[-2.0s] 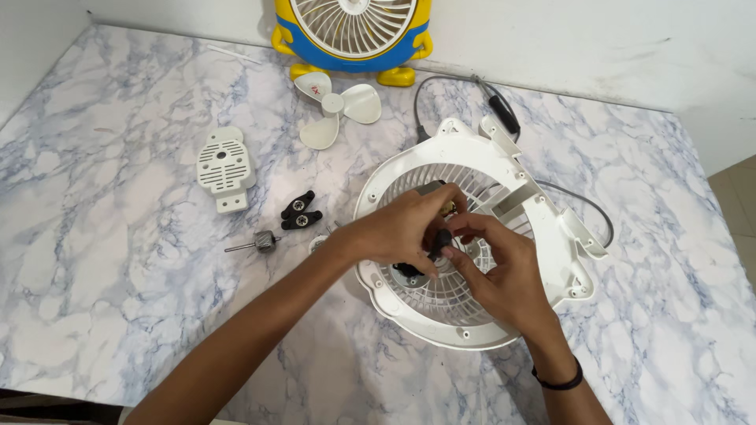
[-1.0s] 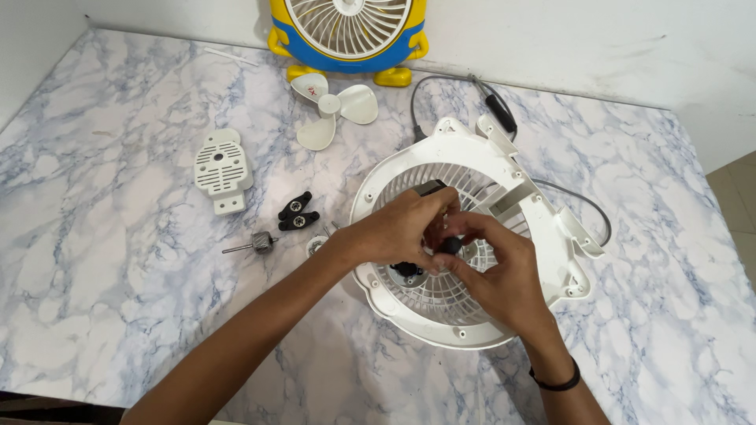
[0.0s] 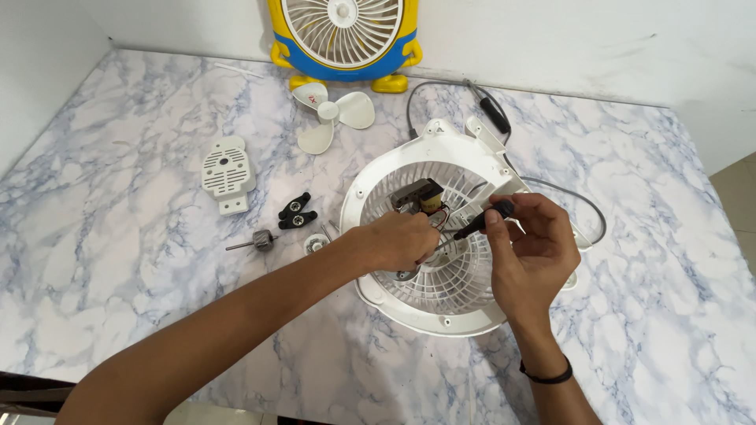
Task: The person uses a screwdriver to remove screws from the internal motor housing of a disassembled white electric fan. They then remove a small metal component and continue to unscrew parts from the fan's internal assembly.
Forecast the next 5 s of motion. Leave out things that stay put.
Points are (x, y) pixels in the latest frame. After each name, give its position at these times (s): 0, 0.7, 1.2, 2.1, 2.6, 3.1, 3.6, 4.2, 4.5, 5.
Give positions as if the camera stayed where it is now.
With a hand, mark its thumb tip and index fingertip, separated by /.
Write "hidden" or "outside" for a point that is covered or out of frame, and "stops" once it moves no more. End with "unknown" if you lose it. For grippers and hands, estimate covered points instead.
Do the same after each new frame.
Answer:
black-handled screwdriver: (470, 227) (476, 235) (467, 235) (464, 238) (466, 240) (470, 231) (504, 246) (464, 223) (433, 233) (402, 232)
left hand: (411, 264)/(412, 261) (337, 194)/(316, 198) (302, 251)/(300, 241) (322, 244)/(324, 240) (315, 235)/(316, 228) (278, 258)/(270, 227) (281, 250)/(275, 222) (309, 236)/(302, 215) (381, 200)/(378, 169) (367, 225)/(383, 184)
right hand: (492, 215)/(514, 195) (496, 216)/(518, 191) (488, 213)/(506, 198) (484, 217)/(502, 197) (484, 215)/(502, 200) (492, 201)/(509, 188) (518, 208)/(497, 211) (460, 206)/(465, 189) (428, 231)/(429, 220) (382, 241)/(391, 230)

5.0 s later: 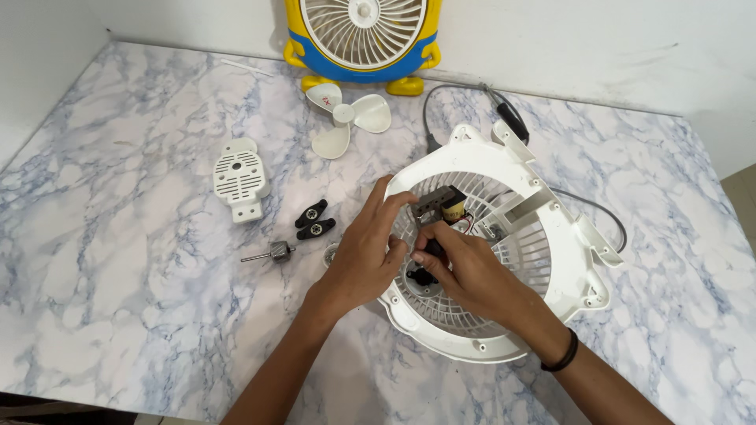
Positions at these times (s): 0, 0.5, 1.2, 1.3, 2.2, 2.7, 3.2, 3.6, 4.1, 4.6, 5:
black-handled screwdriver: (432, 250) (427, 253) (422, 252) (417, 256) (415, 262) (419, 253) stops
left hand: (396, 242)/(415, 199) (398, 238)/(415, 197) (387, 232)/(399, 190) (390, 233)/(404, 192) (385, 233)/(400, 194) (379, 227)/(397, 186) stops
right hand: (412, 259)/(421, 247) (412, 266)/(419, 251) (421, 261)/(420, 246) (422, 260)/(414, 245) (413, 271)/(412, 255) (410, 262)/(404, 241) (411, 260)/(398, 237) (427, 255)/(409, 230) (422, 255)/(406, 233) (417, 256)/(401, 234) (420, 259)/(400, 233)

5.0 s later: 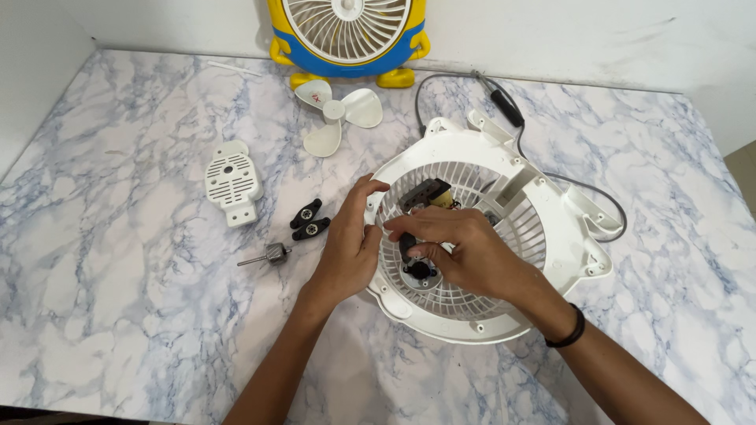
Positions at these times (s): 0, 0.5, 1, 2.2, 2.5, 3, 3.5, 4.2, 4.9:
white fan housing with grille: (477, 234) (479, 237) (478, 235) (477, 236) (478, 236) (477, 237) (478, 237) (462, 235) (462, 235)
black-handled screwdriver: (408, 247) (401, 251) (404, 253) (407, 252) (410, 253) (407, 250) (406, 254) (539, 162) (557, 179)
left hand: (370, 227)/(384, 184) (371, 227)/(382, 182) (369, 228)/(381, 184) (373, 226)/(384, 187) (373, 227)/(384, 187) (372, 228)/(385, 188) (371, 230)/(384, 188) (404, 253)/(414, 255) (412, 270)/(415, 259)
right hand: (411, 256)/(389, 232) (405, 259)/(388, 240) (402, 268)/(390, 244) (410, 259)/(391, 243) (407, 260)/(394, 243) (413, 260)/(393, 237) (414, 262)/(391, 241) (587, 145)/(600, 128) (613, 142)/(628, 142)

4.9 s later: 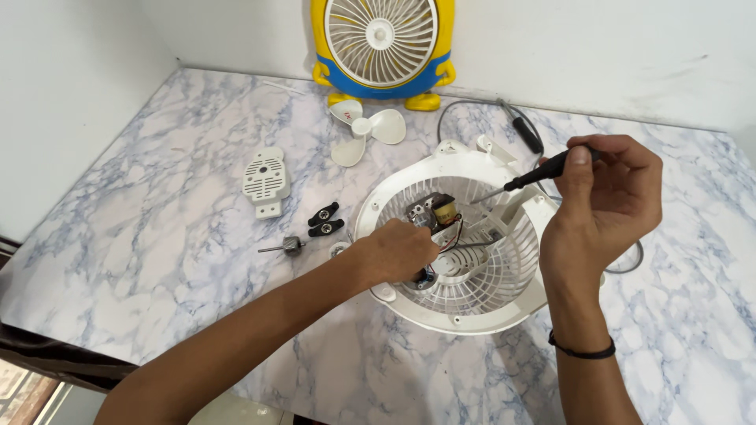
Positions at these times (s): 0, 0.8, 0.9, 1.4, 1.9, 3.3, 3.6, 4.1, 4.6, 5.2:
white fan housing with grille: (461, 240) (461, 240) (461, 240) (461, 240) (485, 231) (528, 184) (572, 184) (585, 176) (575, 172) (565, 180)
black-handled screwdriver: (532, 177) (465, 213) (488, 209) (532, 226) (565, 233) (583, 256) (572, 256) (534, 240) (533, 244) (547, 236)
metal motor stator with yellow coil: (432, 213) (432, 213) (432, 213) (432, 213) (432, 213) (432, 213) (432, 213) (432, 213) (432, 213) (545, 222)
left hand: (414, 266)/(418, 257) (330, 257)/(330, 254) (331, 259)/(329, 255) (406, 321)/(401, 265) (441, 303)/(433, 275) (513, 93)/(516, 101) (587, 99)/(586, 105) (574, 114)/(617, 59) (550, 121)/(576, 81) (534, 133)/(554, 92)
right hand: (580, 145)/(594, 146) (477, 186)/(482, 166) (503, 180)/(508, 161) (554, 212)/(565, 197) (589, 250)/(606, 239) (548, 254)/(566, 278) (532, 257)/(550, 283) (510, 234)/(519, 264) (520, 238)/(514, 257) (511, 236)/(573, 211)

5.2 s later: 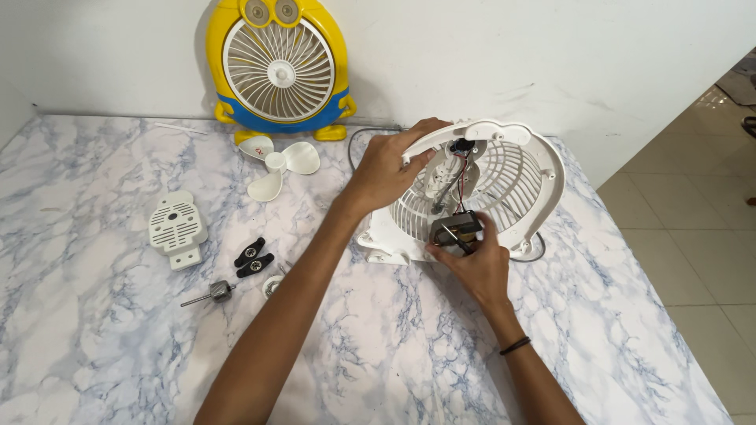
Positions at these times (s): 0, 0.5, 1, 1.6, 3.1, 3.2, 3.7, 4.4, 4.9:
white fan housing with grille: (467, 192) (472, 198) (466, 242) stops
black-handled screwdriver: (461, 242) (495, 221) (468, 250) (472, 256) (454, 254) (434, 255) (419, 266) stops
black-handled screwdriver: (419, 148) (419, 148) (419, 148) (419, 148) (327, 155) (295, 161) (263, 334) (302, 316) (303, 307)
metal screwdriver shaft: hidden hidden hidden hidden (340, 124) (304, 121) (247, 300) hidden hidden
metal motor stator with yellow coil: (457, 230) (486, 224) (472, 250) (466, 237) hidden hidden (461, 269) stops
left hand: (435, 156)/(445, 122) (408, 158)/(409, 138) (409, 192)/(408, 187) (409, 169)/(403, 177) (338, 157)/(336, 148) (308, 172)/(307, 150) (286, 337)/(265, 298) (290, 331)/(293, 318) (292, 330)/(295, 316)
right hand: (431, 248)/(476, 217) (479, 246)/(503, 222) (471, 281)/(486, 257) (460, 284)/(465, 239) (448, 266)/(454, 254) (432, 269)/(446, 263) (313, 344)/(308, 316) (315, 322)/(307, 305) (309, 323)/(303, 298)

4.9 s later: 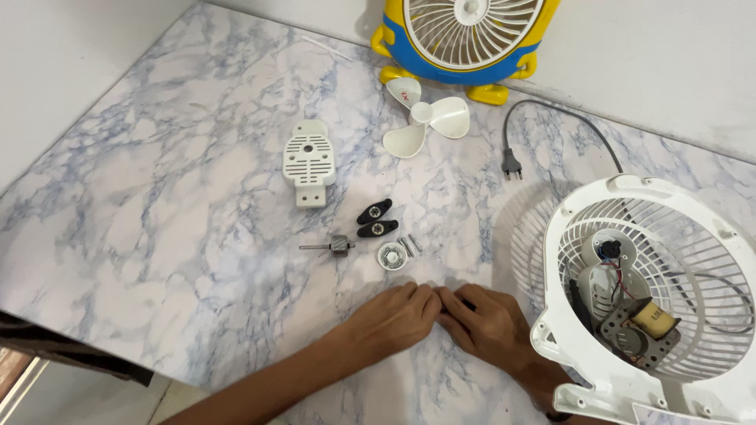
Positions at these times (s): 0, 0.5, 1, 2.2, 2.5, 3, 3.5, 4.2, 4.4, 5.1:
black-handled screwdriver: (444, 301) (443, 309) (446, 308) (449, 319) (464, 323) (468, 313) (470, 310) (484, 306) (475, 315) (468, 322)
metal screwdriver shaft: hidden hidden hidden hidden (443, 325) (442, 318) (436, 314) (405, 238) (419, 251) (414, 290)
left hand: (417, 314)/(424, 301) (420, 317)/(419, 312) (422, 316)/(423, 311) (422, 329)/(429, 322) (419, 326)/(423, 319) (416, 326)/(417, 320) (419, 323)/(412, 319) (398, 268)/(400, 277) (428, 282)/(436, 282) (439, 309)/(441, 302)
right hand: (439, 316)/(442, 289) (432, 322)/(443, 299) (431, 321)/(451, 306) (449, 335)/(444, 306) (460, 336)/(455, 315) (465, 323)/(462, 297) (464, 324)/(466, 299) (480, 312)/(475, 295) (468, 320)/(461, 303) (459, 328)/(453, 309)

